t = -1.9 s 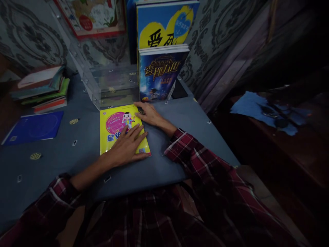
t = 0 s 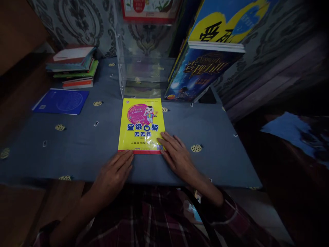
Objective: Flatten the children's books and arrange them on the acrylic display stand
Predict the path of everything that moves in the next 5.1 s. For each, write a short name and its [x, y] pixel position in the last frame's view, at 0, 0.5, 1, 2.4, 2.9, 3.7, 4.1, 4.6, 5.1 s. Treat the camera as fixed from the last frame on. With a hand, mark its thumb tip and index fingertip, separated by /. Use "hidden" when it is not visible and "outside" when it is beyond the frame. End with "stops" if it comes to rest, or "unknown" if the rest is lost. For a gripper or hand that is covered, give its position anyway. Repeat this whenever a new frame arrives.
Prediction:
yellow math workbook: [142, 123] [142, 123] [142, 124] [143, 116] [143, 114] [141, 123] [141, 123] [142, 124] [139, 112]
left hand: [129, 166]/[136, 156] [121, 145]/[125, 137] [127, 123]/[125, 113] [133, 109]/[133, 109] [139, 98]/[144, 106] [146, 118]/[141, 103] [145, 119]/[143, 105] [142, 122]/[144, 108] [153, 124]/[127, 86]
right hand: [162, 150]/[154, 140] [162, 150]/[154, 140] [162, 150]/[156, 140] [159, 115]/[153, 109] [158, 102]/[148, 101] [139, 114]/[137, 116] [143, 111]/[136, 118] [143, 113]/[135, 118] [145, 120]/[126, 101]

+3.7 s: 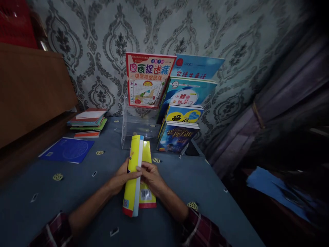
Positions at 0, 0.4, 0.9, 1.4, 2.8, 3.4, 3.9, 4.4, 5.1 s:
yellow math workbook: [136, 174] [136, 175] [137, 176] [136, 167] [137, 130] [142, 58] [145, 59] [149, 59] [153, 56]
left hand: [141, 171]/[137, 155] [140, 173]/[139, 158] [137, 176]/[139, 161] [146, 178]/[128, 144] [118, 120]/[120, 124] [120, 48]/[123, 45] [124, 49]/[126, 46] [127, 50]/[130, 49] [136, 69]/[132, 55]
right hand: [135, 168]/[134, 168] [138, 166]/[133, 170] [139, 168]/[131, 171] [140, 179]/[128, 160] [152, 135]/[149, 127] [161, 67]/[159, 58] [163, 66]/[160, 56] [165, 67]/[163, 55] [168, 67]/[167, 55]

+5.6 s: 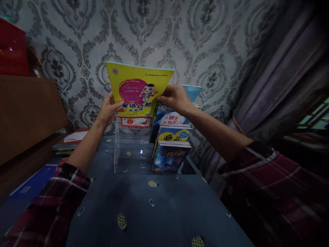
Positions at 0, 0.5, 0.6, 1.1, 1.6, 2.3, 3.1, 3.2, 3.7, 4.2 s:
yellow math workbook: [138, 92] [136, 97] [136, 99] [135, 104] stops
left hand: [125, 102]/[122, 92] [126, 104]/[123, 96] [126, 105]/[123, 98] [125, 110]/[123, 104] [124, 108]/[120, 103] unknown

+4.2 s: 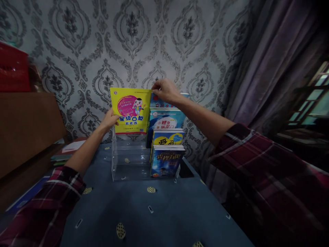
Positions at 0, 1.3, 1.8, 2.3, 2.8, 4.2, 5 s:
brown and white book: [74, 145] [74, 145] [74, 145] [74, 145] [77, 147] [76, 150] [72, 160]
right hand: [155, 92]/[151, 91] [142, 88]/[143, 93] [130, 159]/[126, 163] [116, 217]/[114, 227] [117, 217]/[116, 228] [117, 219]/[115, 228] [116, 220]/[115, 228]

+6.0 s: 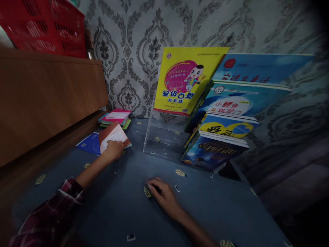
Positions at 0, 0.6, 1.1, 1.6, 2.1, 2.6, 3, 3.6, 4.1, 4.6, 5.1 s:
brown and white book: [114, 138] [121, 154] [121, 158] [124, 164] stops
thin blue book: [91, 143] [91, 143] [96, 145] [99, 144] [99, 144] [101, 144] [103, 144] [95, 142] stops
left hand: [120, 149]/[121, 149] [125, 170]/[126, 166] [100, 149]/[101, 144] [100, 145]/[100, 141] [103, 155]/[101, 144] [107, 135]/[104, 134] [107, 133]/[105, 132] [119, 132]/[117, 130] [126, 128]/[127, 126] unknown
right hand: [147, 183]/[143, 188] [147, 183]/[144, 188] [138, 189]/[133, 175] [136, 197]/[129, 180] [140, 203]/[131, 188] stops

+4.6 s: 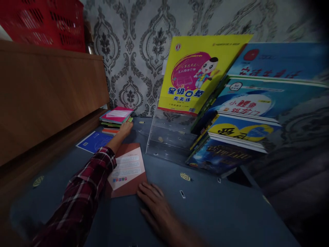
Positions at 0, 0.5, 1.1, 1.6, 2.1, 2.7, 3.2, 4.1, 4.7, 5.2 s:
brown and white book: [127, 169] [127, 169] [127, 169] [127, 169] [127, 169] [126, 174] [129, 186] [142, 199] [157, 200] [157, 200]
right hand: [143, 209]/[134, 191] [143, 209]/[133, 191] [143, 208]/[133, 193] [143, 209]/[133, 192] [142, 209]/[133, 192] [138, 210]/[132, 197] [141, 202]/[136, 195] [148, 198]/[143, 184] [159, 183]/[156, 172] [144, 176]/[142, 165]

